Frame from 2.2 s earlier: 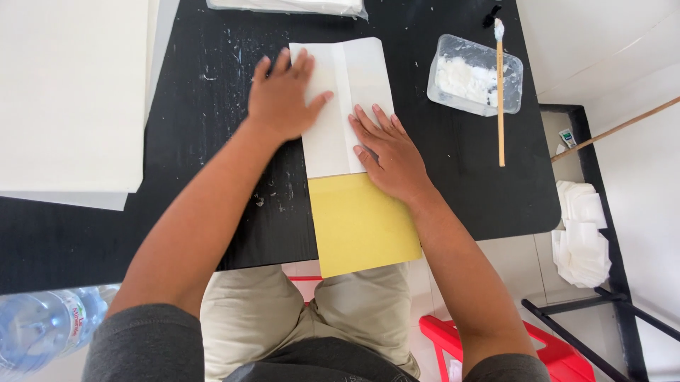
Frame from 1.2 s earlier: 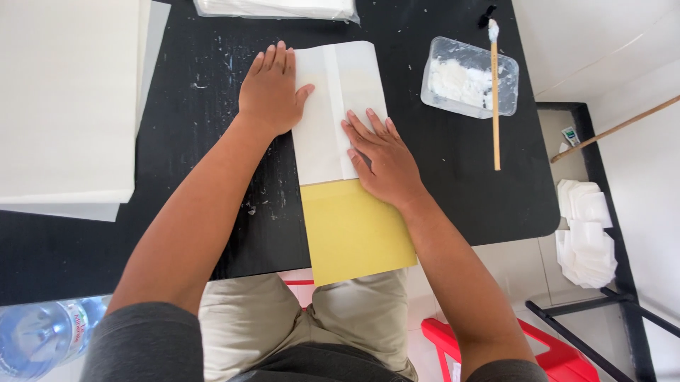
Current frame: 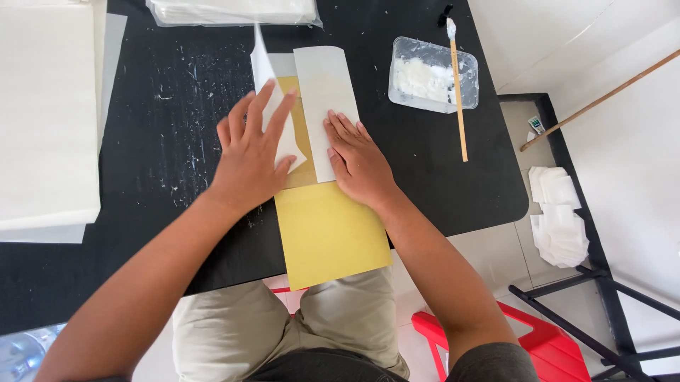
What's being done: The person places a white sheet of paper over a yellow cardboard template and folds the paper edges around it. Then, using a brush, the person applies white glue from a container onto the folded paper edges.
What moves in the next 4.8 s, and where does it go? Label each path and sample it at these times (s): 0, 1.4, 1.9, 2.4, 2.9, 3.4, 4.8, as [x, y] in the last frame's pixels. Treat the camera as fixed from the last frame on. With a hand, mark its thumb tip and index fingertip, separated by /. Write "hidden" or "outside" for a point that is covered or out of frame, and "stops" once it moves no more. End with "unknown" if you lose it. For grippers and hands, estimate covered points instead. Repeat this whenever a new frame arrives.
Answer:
white paper sheet with folded flaps: [310, 115] [274, 116] stops
wooden glue brush: [458, 90] [453, 90] [465, 83] [465, 19] [505, 60] [489, 58] [475, 43]
clear plastic glue container: [433, 75] [433, 75] [433, 75] [433, 75] [433, 75] [420, 73] [395, 65]
left hand: [291, 159]/[295, 96] [330, 169]/[322, 135] [329, 169]/[323, 135] [324, 169]/[324, 137] stops
right hand: [331, 151]/[323, 123] [449, 99]/[448, 96] [474, 94]/[451, 90] [494, 18]/[497, 10] [547, 39]/[531, 38] [526, 43]/[505, 46] [467, 34]/[471, 36]

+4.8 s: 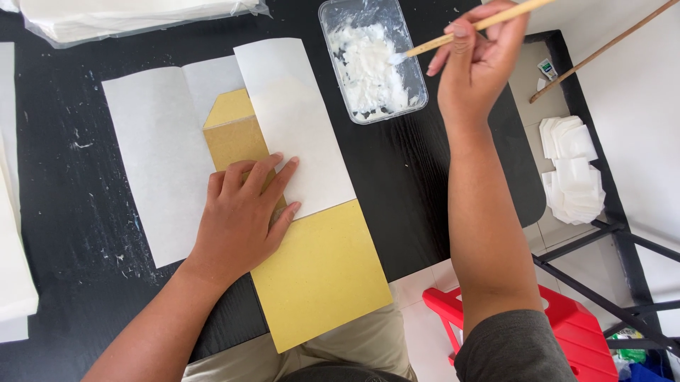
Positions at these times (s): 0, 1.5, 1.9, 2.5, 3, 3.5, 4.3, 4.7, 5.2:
wooden glue brush: [478, 25] [263, 132] [231, 160] [240, 177] [244, 177] [244, 178] [246, 171] [232, 176] [236, 177]
left hand: [295, 204]/[293, 164] [300, 201]/[271, 149] [298, 199]/[265, 147] [265, 207]/[244, 190] [263, 201]/[252, 176] [259, 209]/[242, 177] [276, 200]/[260, 163] [279, 199]/[259, 158] [281, 200]/[262, 153]
right hand: [466, 17]/[471, 18] [196, 159]/[213, 112] [169, 193]/[176, 161] [180, 216]/[171, 182] [182, 214]/[175, 182] [181, 217]/[176, 186] [182, 203]/[177, 169] [169, 202]/[162, 172] [177, 225]/[169, 188]

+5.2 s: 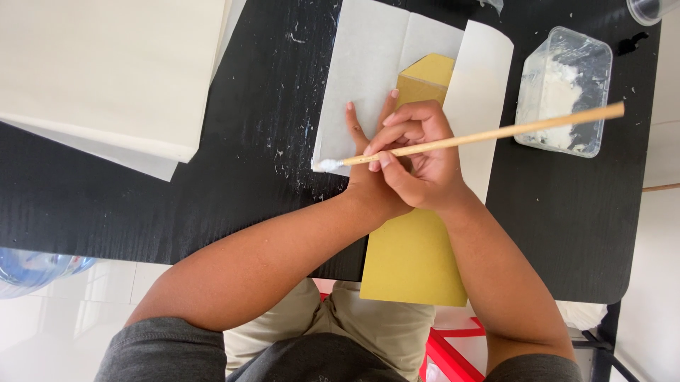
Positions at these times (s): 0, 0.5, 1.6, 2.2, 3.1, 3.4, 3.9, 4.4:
wooden glue brush: [470, 138] [453, 47] [422, 31] [471, 63] [458, 45] [419, 56] [463, 39] [470, 43]
left hand: [424, 175]/[426, 127] [439, 180]/[437, 122] [438, 179]/[432, 125] [436, 180]/[424, 122] [438, 179]/[405, 137] [434, 181]/[407, 148] [436, 179]/[427, 127] [437, 179]/[431, 127]
right hand: [377, 153]/[393, 118] [384, 72]/[395, 39] [371, 48]/[387, 35] [364, 83]/[372, 80] [358, 96]/[356, 87] [350, 112]/[346, 94] [370, 83]/[377, 59] [376, 67]/[383, 51]

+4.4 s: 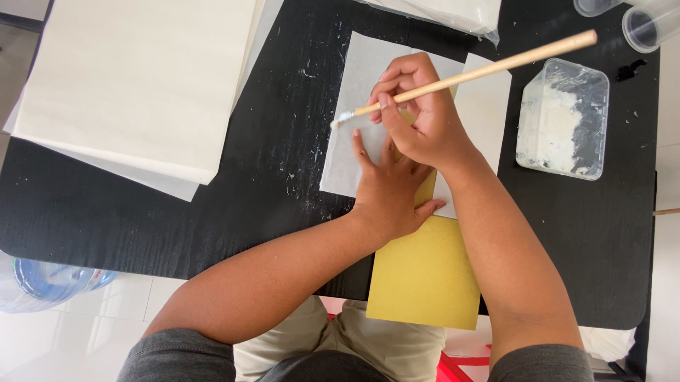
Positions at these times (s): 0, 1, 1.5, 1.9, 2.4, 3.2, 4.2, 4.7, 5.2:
wooden glue brush: [464, 79] [419, 63] [420, 65] [460, 60] [463, 60] [474, 71] [432, 61] [438, 49] [465, 57]
right hand: [380, 99]/[386, 85] [396, 58]/[403, 53] [388, 71]/[397, 61] [395, 76]/[410, 54] [392, 79]/[403, 60] [393, 81]/[400, 70] [407, 55]/[413, 50] [396, 52]/[404, 48] [401, 66]/[416, 49]

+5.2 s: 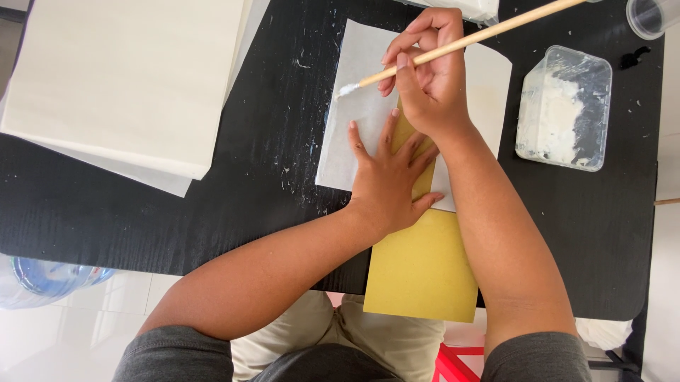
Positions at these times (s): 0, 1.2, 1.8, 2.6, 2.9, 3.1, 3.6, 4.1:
wooden glue brush: [463, 44] [472, 43] [447, 39] [515, 42] [585, 56] [613, 62] outside [672, 103]
right hand: [397, 54]/[412, 36] [395, 55]/[402, 42] [396, 41]/[406, 38] [443, 27]/[456, 13] [663, 51]/outside outside [663, 96]/[668, 86] [672, 97]/[677, 88]

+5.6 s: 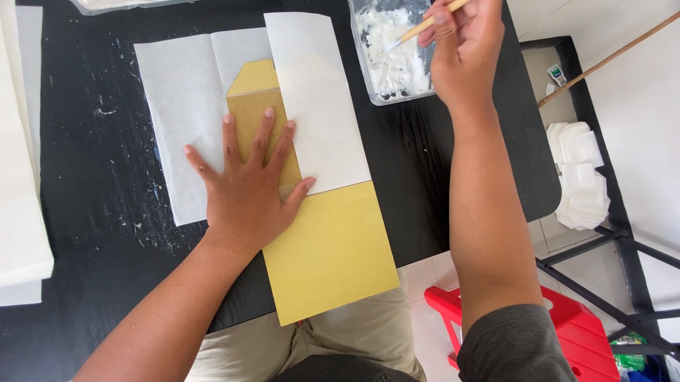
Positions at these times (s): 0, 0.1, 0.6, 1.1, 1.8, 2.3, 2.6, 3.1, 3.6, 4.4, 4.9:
wooden glue brush: [441, 15] [443, 13] [445, 13] outside [192, 20] [145, 27] [150, 25] [148, 21] [154, 26] [152, 25] [162, 13]
right hand: [441, 4]/outside outside [451, 2]/[449, 1] outside [176, 2]/outside [126, 23]/outside [133, 25]/outside [136, 17]/outside [139, 27]/[138, 4] [139, 23]/outside [140, 32]/[138, 13]

